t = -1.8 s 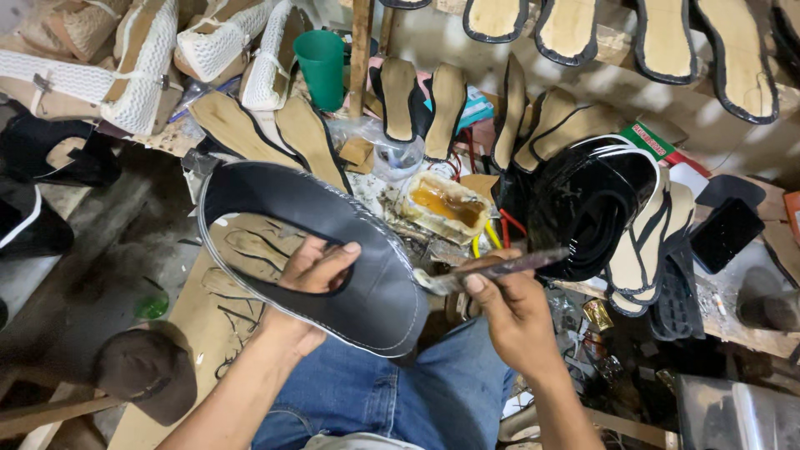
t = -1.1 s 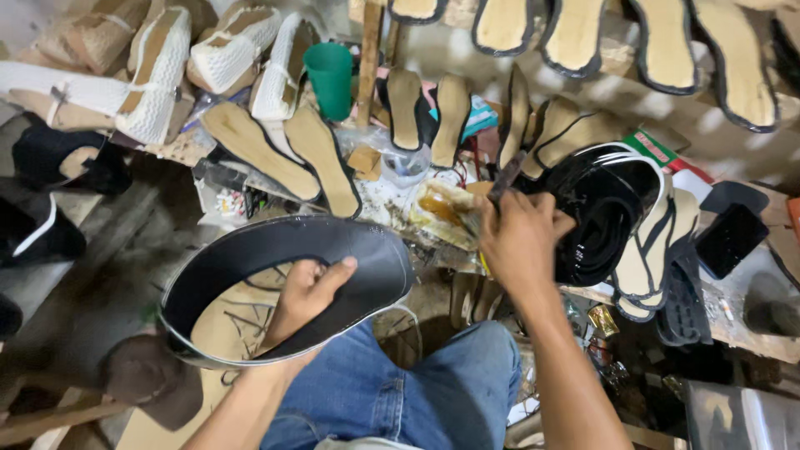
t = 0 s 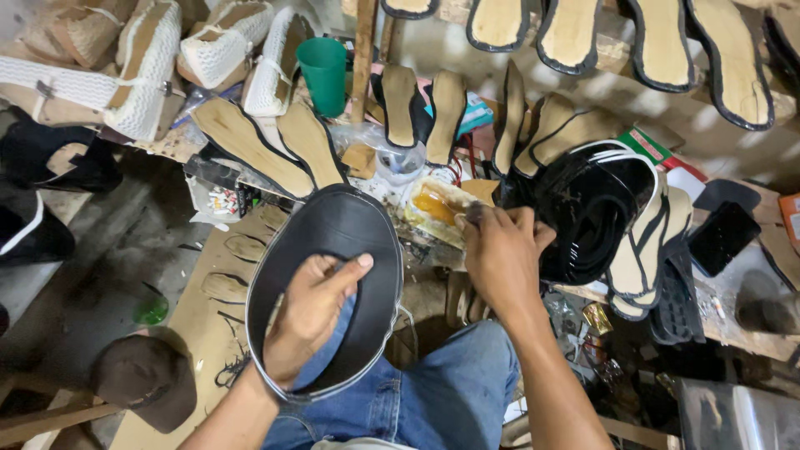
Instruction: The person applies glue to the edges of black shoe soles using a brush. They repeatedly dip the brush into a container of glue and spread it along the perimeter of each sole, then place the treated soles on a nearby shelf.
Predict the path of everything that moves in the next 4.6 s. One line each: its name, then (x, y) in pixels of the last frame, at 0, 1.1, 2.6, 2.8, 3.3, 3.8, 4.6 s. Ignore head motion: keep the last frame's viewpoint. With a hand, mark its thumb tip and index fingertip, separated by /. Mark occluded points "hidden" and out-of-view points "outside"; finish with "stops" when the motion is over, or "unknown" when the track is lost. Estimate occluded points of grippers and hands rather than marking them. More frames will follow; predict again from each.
glue brush with dark handle: (472, 215) (459, 194) (486, 264) (460, 315) (441, 304) (445, 317) (440, 256)
black shoe upper with white trim: (325, 290) (316, 292) (371, 269) (351, 245) (343, 212) (342, 241) (339, 211)
left hand: (367, 255)/(355, 278) (353, 283)/(359, 276) (393, 243)/(396, 251) (379, 216)/(365, 232) (355, 198)/(358, 195) (352, 232)/(351, 240) (348, 300)/(350, 281)
right hand: (467, 223)/(480, 223) (447, 205)/(463, 209) (464, 269)/(466, 251) (432, 319)/(433, 296) (401, 339)/(450, 266) (435, 319)/(426, 297) (390, 295)/(468, 224)

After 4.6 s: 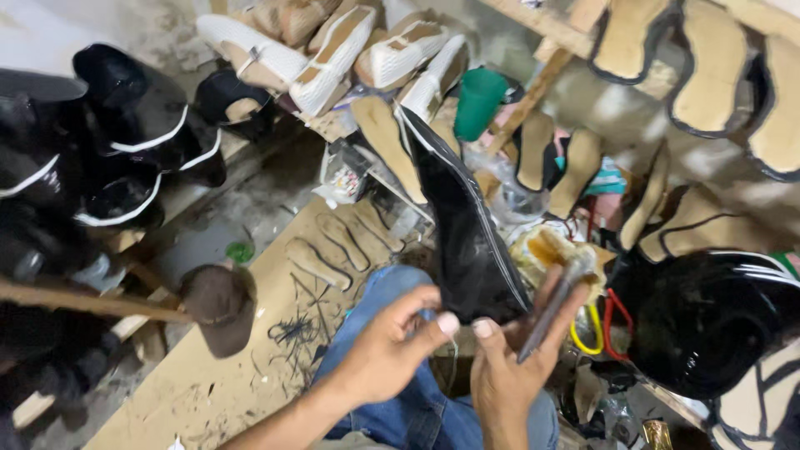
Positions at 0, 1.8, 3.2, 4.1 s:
glue brush with dark handle: (550, 309) (566, 419) (560, 372) (546, 339)
black shoe upper with white trim: hidden hidden (479, 288) (356, 350)
left hand: (446, 315)/(449, 298) outside (454, 353)/(453, 324) (418, 293)/(427, 285)
right hand: (489, 326)/(588, 289) (554, 411)/(552, 391) (530, 359)/(570, 334) (515, 336)/(544, 299)

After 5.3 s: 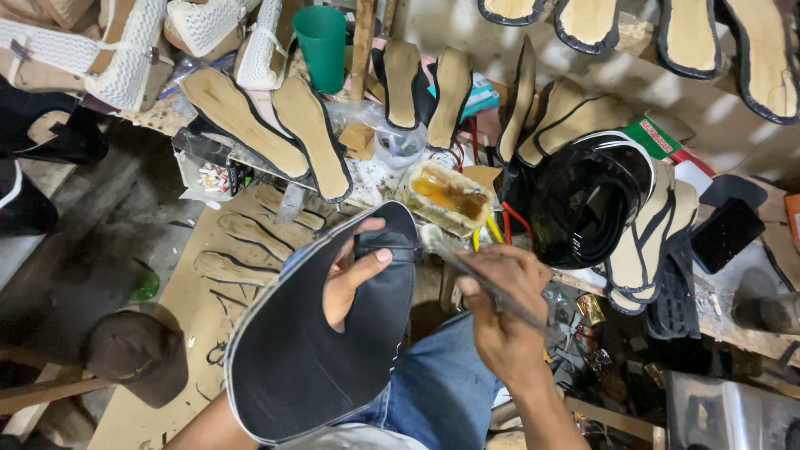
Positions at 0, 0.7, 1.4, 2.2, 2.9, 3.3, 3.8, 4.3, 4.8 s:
glue brush with dark handle: (485, 284) (456, 304) (472, 182) (478, 277) (466, 273) (451, 269) (468, 180) (478, 247) (463, 273)
black shoe upper with white trim: (325, 328) (326, 339) (346, 327) (377, 315) (353, 322) (354, 326) (333, 318) (352, 321) (330, 277)
left hand: (380, 279)/(381, 241) (373, 266)/(373, 239) (365, 249)/(352, 217) (395, 243)/(387, 207) (368, 263)/(363, 263) (371, 260)/(373, 268) (350, 261)/(353, 252) (378, 263)/(372, 264) (341, 223)/(340, 213)
right hand: (460, 279)/(464, 262) (437, 301)/(433, 275) (456, 195)/(462, 191) (461, 281)/(459, 260) (441, 279)/(445, 246) (430, 274)/(428, 254) (453, 193)/(469, 194) (447, 251)/(446, 235) (442, 279)/(451, 245)

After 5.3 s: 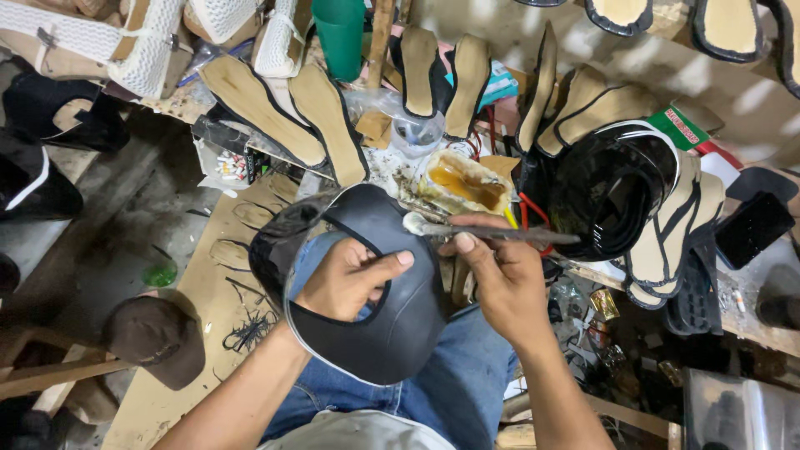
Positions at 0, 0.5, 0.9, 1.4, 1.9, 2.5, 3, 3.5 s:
glue brush with dark handle: (490, 233) (508, 240) (488, 230) (514, 166) (495, 232) (510, 237) (505, 249) (480, 266)
black shoe upper with white trim: (350, 283) (338, 252) (288, 240) (304, 288) (322, 276) (308, 271) (300, 272) (299, 263)
left hand: (404, 258)/(393, 277) (386, 225)/(365, 250) (326, 194)/(334, 210) (365, 255)/(375, 245) (384, 255)/(387, 269) (373, 231)/(392, 232) (362, 227)/(382, 225) (348, 217)/(369, 232)
right hand: (467, 242)/(461, 226) (479, 247)/(474, 235) (465, 234)/(458, 227) (485, 178)/(502, 188) (471, 233)/(467, 214) (473, 242)/(473, 227) (476, 251)/(471, 241) (451, 265)/(449, 255)

